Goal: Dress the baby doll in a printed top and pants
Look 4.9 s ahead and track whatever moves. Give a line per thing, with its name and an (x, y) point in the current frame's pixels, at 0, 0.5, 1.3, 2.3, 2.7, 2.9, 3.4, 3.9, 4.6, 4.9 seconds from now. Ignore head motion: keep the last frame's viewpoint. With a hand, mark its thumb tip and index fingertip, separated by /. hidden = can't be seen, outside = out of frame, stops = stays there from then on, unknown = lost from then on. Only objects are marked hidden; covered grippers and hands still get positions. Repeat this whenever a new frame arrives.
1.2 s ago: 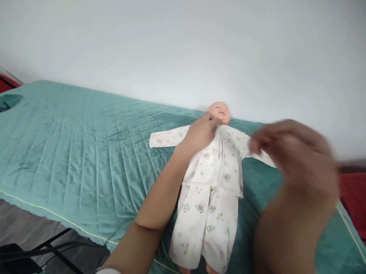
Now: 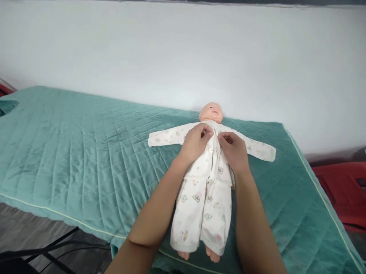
left hand: (211, 134)/(212, 135) (212, 133)/(212, 135) (210, 134)/(208, 133) (209, 137)/(207, 135) (209, 152)/(210, 154) (208, 152)/(209, 154) (210, 149)/(208, 150) (211, 150)/(210, 150) (212, 154)/(211, 151) (205, 156)/(211, 152)
right hand: (218, 137)/(218, 138) (217, 135)/(217, 136) (209, 137)/(211, 135) (210, 143)/(213, 134) (212, 156)/(220, 162) (214, 155)/(224, 163) (210, 144)/(217, 156) (210, 144)/(215, 161) (215, 140)/(214, 147) (214, 141)/(213, 147)

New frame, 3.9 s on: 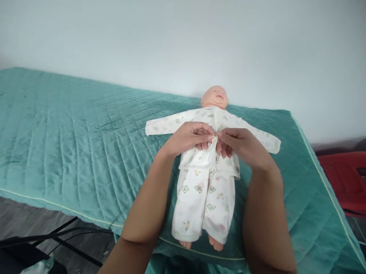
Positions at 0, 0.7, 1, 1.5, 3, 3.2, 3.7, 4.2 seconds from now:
left hand: (216, 138)/(214, 138) (217, 143)/(215, 140) (208, 144)/(215, 141) (210, 146)/(212, 137) (215, 142)/(215, 143) (214, 140)/(215, 143) (217, 133)/(216, 126) (212, 129)/(213, 122)
right hand: (216, 131)/(220, 150) (221, 127)/(219, 134) (220, 128)/(218, 135) (214, 139)/(215, 134) (217, 141)/(221, 116) (219, 137)/(218, 116) (219, 140)/(218, 115) unknown

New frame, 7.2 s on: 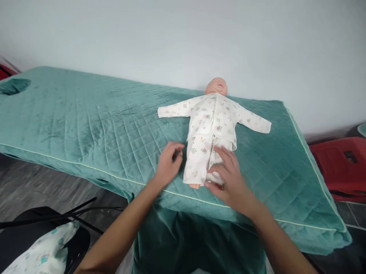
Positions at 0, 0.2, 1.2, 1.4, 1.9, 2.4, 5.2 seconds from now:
white printed baby pants: (205, 158) (208, 159) (210, 155) (211, 157) (213, 164) (207, 163) (207, 163)
crumpled white garment with teal print: (45, 251) (45, 251) (45, 251) (45, 251) (45, 251) (45, 251) (206, 164)
left hand: (179, 152)/(183, 148) (183, 184)/(187, 179) (210, 182)/(214, 178) (210, 181)/(213, 178) (204, 187)/(205, 172) (199, 182)/(203, 164) (224, 161)/(227, 126)
right hand: (207, 180)/(210, 176) (205, 183)/(205, 183) (222, 185)/(222, 186) (223, 185)/(224, 186) (230, 197)/(229, 197) (225, 155)/(223, 144) (238, 189)/(229, 139)

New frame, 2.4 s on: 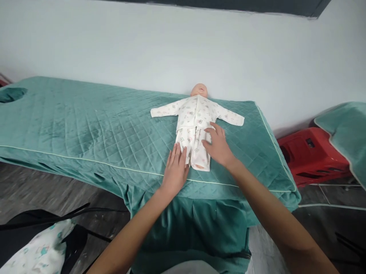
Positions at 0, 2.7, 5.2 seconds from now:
crumpled white garment with teal print: (41, 250) (189, 147) (256, 142)
left hand: (186, 165)/(188, 148) (195, 135)/(196, 112) (183, 195)/(186, 197)
right hand: (204, 141)/(203, 132) (200, 146)/(200, 123) (222, 207)/(224, 210)

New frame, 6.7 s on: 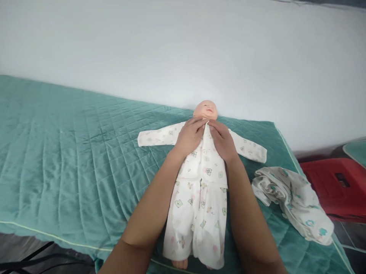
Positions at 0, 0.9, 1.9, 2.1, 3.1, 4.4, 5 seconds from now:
white printed baby top: (204, 151) (204, 154) (204, 157) (204, 158) (205, 157) (232, 155) (175, 157)
left hand: (204, 125)/(212, 122) (206, 134)/(209, 134) (205, 152)/(205, 153) (205, 155)/(206, 152) (205, 153)/(202, 153) (168, 133)/(167, 130) (181, 131)/(183, 122)
right hand: (212, 127)/(205, 124) (210, 136)/(215, 133) (208, 152)/(214, 140) (207, 155)/(211, 138) (207, 152)/(209, 140) (240, 144)/(241, 142) (229, 136)/(223, 129)

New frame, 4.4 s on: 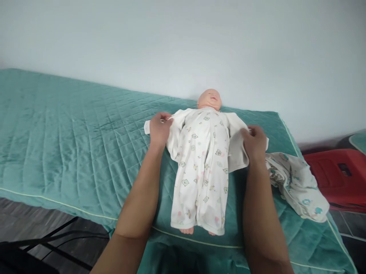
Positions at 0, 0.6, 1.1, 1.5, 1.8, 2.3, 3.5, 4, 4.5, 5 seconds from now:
white printed baby top: (234, 141) (179, 143) (174, 137) (173, 141) (172, 142) (174, 140) (173, 141) (232, 147) stops
left hand: (173, 120)/(172, 117) (185, 118)/(187, 111) (170, 115)/(173, 114) (174, 116)/(176, 115) (172, 116)/(174, 119) (167, 114)/(171, 116) (169, 123)/(170, 112) (217, 116)/(219, 114) (233, 128)/(234, 125) (229, 131)/(231, 128)
right hand: (242, 131)/(243, 130) (232, 124)/(226, 118) (241, 124)/(235, 123) (200, 117)/(194, 110) (176, 121)/(175, 117) (183, 120)/(178, 117) (231, 124)/(229, 116) (240, 125)/(238, 121) (240, 125)/(237, 124) (241, 124)/(239, 124)

